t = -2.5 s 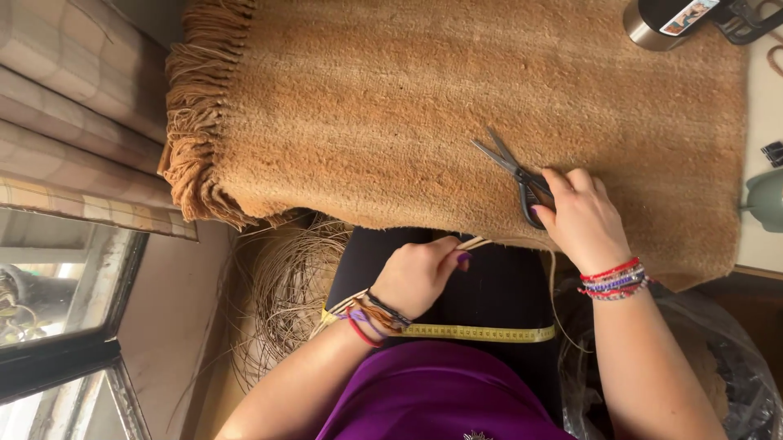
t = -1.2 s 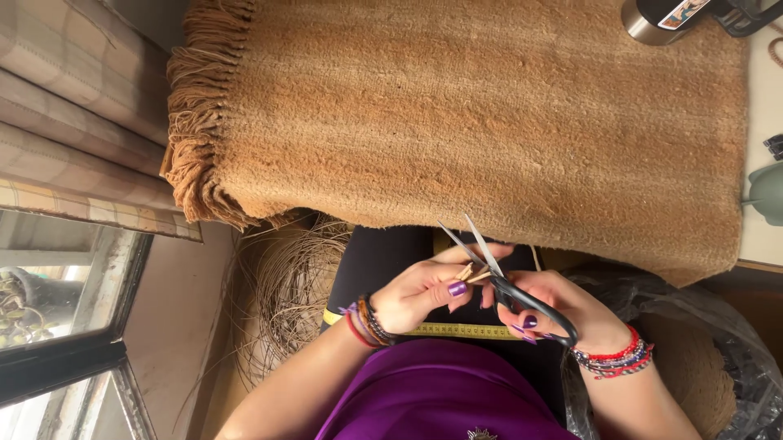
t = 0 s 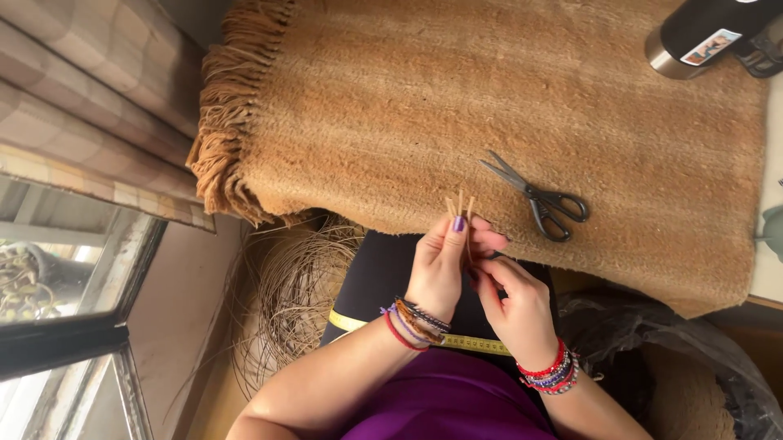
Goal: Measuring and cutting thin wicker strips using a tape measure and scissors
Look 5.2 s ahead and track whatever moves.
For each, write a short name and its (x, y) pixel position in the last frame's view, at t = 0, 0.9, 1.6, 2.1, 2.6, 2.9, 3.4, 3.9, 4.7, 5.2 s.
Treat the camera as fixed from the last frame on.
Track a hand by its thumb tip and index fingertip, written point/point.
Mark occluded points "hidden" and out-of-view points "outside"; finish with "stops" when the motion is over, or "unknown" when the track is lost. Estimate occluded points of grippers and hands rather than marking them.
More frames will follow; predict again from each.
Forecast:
bundle of thin wicker strips: (462, 226) (484, 342) (480, 253) (515, 274) (481, 264) (510, 275) (467, 252) (493, 248) (482, 246) (500, 279)
left hand: (459, 221)/(486, 227) (502, 264)/(536, 229) (346, 222)/(340, 210) (495, 277)/(485, 270) (383, 274)/(390, 255) (471, 273)/(467, 272) (393, 270)/(397, 232) (362, 237)/(365, 231) (369, 238)/(365, 238) (480, 291)/(467, 279)
right hand: (483, 272)/(474, 266) (496, 280)/(487, 278) (630, 302)/(618, 282) (555, 291)/(551, 293) (590, 298)/(597, 308) (565, 290)/(557, 286) (589, 295)/(601, 305) (637, 297)/(628, 272) (608, 291)/(622, 305) (537, 292)/(544, 297)

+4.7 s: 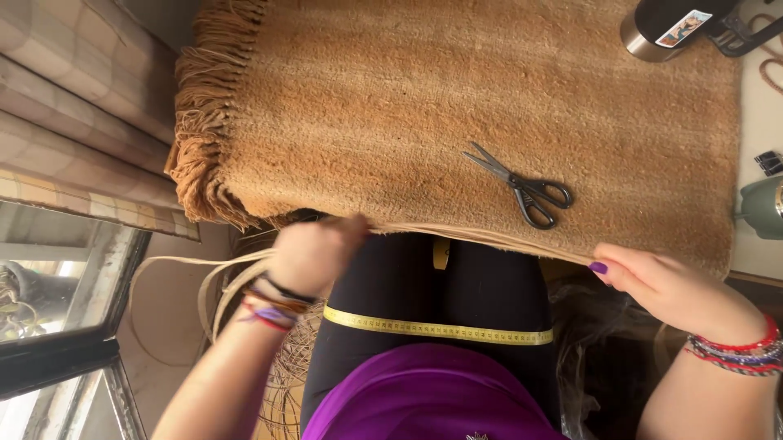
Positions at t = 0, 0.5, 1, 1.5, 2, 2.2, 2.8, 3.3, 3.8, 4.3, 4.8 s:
black-handled scissors: (514, 181) (514, 181) (514, 181) (514, 181) (514, 181) (514, 181) (514, 177) (536, 219) (473, 253) (491, 264) (541, 159)
bundle of thin wicker strips: (471, 235) (490, 267) (383, 269) (451, 250) (479, 265) (463, 263) (465, 247) (414, 217) (447, 244) (466, 255) (480, 242)
left hand: (357, 233)/(353, 233) (471, 279)/(457, 269) (490, 296)/(494, 244) (367, 252)/(362, 246) (425, 269)/(428, 256) (391, 260)/(397, 254) (452, 259)/(446, 258) (407, 229)/(402, 238) (437, 254)/(428, 267) (462, 260)/(450, 293) (471, 255)/(502, 242)
right hand: (598, 272)/(613, 285) (528, 277)/(535, 282) (506, 277)/(480, 255) (536, 272)/(547, 280) (540, 275)/(548, 287) (538, 279)/(544, 285) (540, 206)/(544, 173) (531, 254)/(528, 229) (473, 296)/(460, 272) (495, 297)/(491, 311) (542, 199)/(532, 180)

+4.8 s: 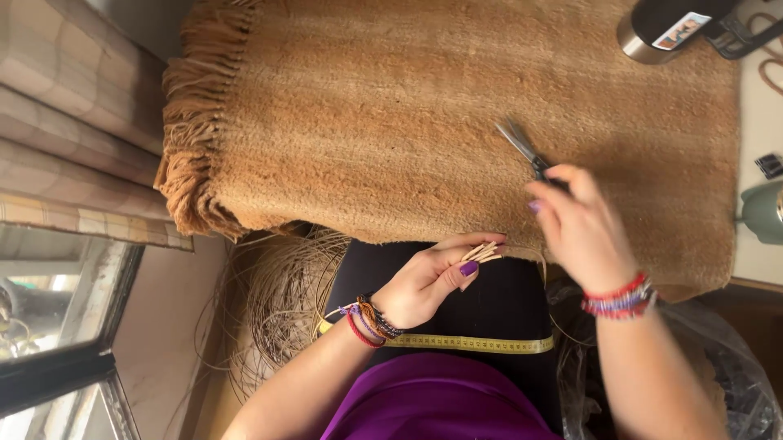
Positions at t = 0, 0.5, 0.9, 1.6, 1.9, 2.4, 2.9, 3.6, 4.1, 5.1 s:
yellow tape measure: (444, 342) (444, 342) (444, 342) (430, 300) (430, 291) (427, 287) (376, 285) (463, 325) (456, 328) (493, 344)
bundle of thin wicker strips: (480, 254) (381, 264) hidden hidden hidden hidden hidden hidden hidden hidden
single long wicker strip: hidden (452, 269) (398, 292) (472, 259) (434, 287) (432, 288) (378, 277) (469, 318) (466, 319) (490, 338)
left hand: (471, 268)/(502, 253) (371, 276)/(376, 302) (357, 293)/(333, 256) (355, 312)/(354, 300) (399, 288)/(412, 283) (420, 288)/(422, 286) (221, 238)/(232, 235) (447, 308)/(443, 312) (324, 295)/(327, 291) (409, 333)/(405, 337)
right hand: (541, 206)/(531, 187) (475, 285)/(457, 269) (432, 290)/(417, 300) (497, 279)/(495, 294) (456, 303)/(445, 314) (447, 300)/(442, 312) (533, 324)/(523, 330) (524, 333)/(511, 332) (582, 359)/(578, 369) (570, 352)/(562, 355)

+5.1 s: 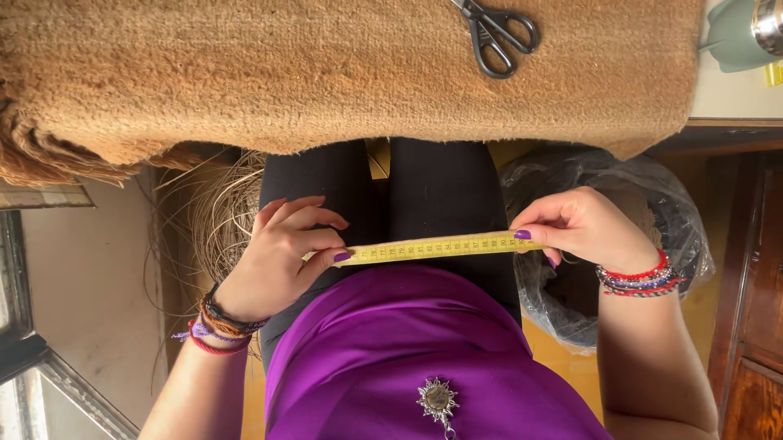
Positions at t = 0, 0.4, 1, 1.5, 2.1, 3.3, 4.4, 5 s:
yellow tape measure: (434, 247) (428, 247) (418, 243) (405, 236) (408, 218) stops
single long wicker strip: (434, 240) (432, 240) (425, 235) (522, 230) (434, 203) (421, 208) (319, 234) (411, 201)
left hand: (343, 253)/(341, 258) (319, 249)/(322, 254) (288, 247)/(292, 247) (379, 246)/(385, 217) (420, 212)/(433, 219) (416, 215)/(415, 192) (447, 222)/(448, 163) (374, 221)/(361, 153)
right hand: (520, 236)/(513, 241) (544, 239)/(536, 243) (546, 236)/(537, 241) (563, 233)/(547, 231) (443, 198)/(431, 197) (429, 208)/(412, 210) (461, 214)/(470, 217) (478, 191)/(459, 198)

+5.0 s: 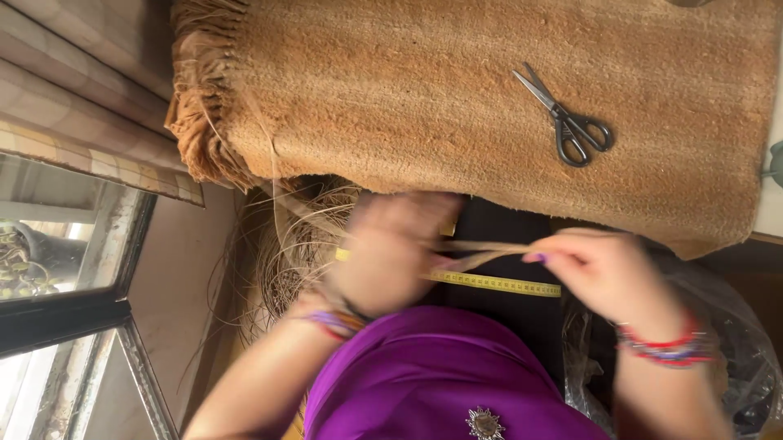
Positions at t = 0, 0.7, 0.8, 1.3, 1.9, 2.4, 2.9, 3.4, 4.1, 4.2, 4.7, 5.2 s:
yellow tape measure: (465, 280) (465, 280) (465, 280) (465, 280) (465, 280) (465, 280) (476, 278) (495, 294) (489, 290) (487, 282) (484, 259) (489, 265)
single long wicker strip: (487, 249) (445, 251) (450, 262) (432, 244) (391, 247) (383, 234) (391, 237) (440, 238) (461, 234) (465, 228) (416, 238) (405, 232)
left hand: (456, 257)/(458, 201) (374, 269)/(371, 231) (441, 277)/(440, 231) (401, 254)/(406, 253) (357, 250)/(366, 252) (363, 242)/(354, 217) (431, 265)/(424, 262) (485, 293)/(496, 288) (452, 286)/(456, 275) (421, 269)/(423, 262) (484, 267)/(481, 262) (479, 250)/(478, 255)
right hand: (546, 254)/(527, 258) (518, 251)/(509, 257) (478, 259)/(471, 265) (465, 243)/(454, 239) (419, 244)/(413, 246) (411, 233)/(407, 231) (440, 243)/(431, 238) (519, 257)/(512, 257) (536, 263)/(527, 263) (553, 261)/(545, 261) (489, 250)/(482, 243) (480, 250)/(469, 234)

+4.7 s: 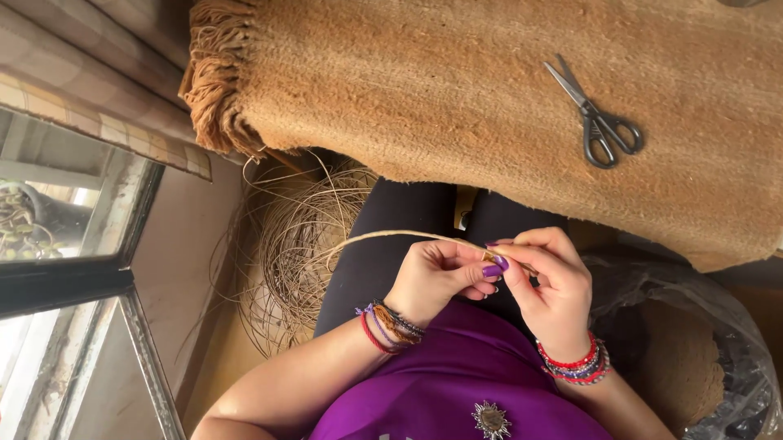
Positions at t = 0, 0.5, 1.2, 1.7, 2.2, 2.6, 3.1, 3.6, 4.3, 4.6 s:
yellow tape measure: (492, 258) (496, 264) (442, 250) (484, 277) (462, 274) (463, 276) (458, 281) (453, 278) (446, 278) (453, 280)
single long wicker strip: (428, 235) (418, 227) (371, 221) (354, 269) (467, 263) (463, 268) (461, 269) (455, 267) (447, 267) (308, 284)
left hand: (497, 270)/(493, 263) (493, 252)/(491, 257) (334, 208)/(315, 222) (469, 266)/(462, 270) (373, 246)/(372, 251) (421, 257)/(414, 264) (417, 256)/(402, 267) (409, 256)/(397, 267) (404, 257)/(393, 268) (437, 301)/(424, 302)
right hand: (504, 253)/(498, 246) (495, 252)/(485, 235) (554, 284)/(545, 288) (512, 277)/(500, 275) (562, 289)/(552, 297) (509, 302)/(489, 263) (508, 285)/(496, 285) (501, 282)/(488, 280) (492, 275)/(484, 274) (473, 266)/(476, 270)

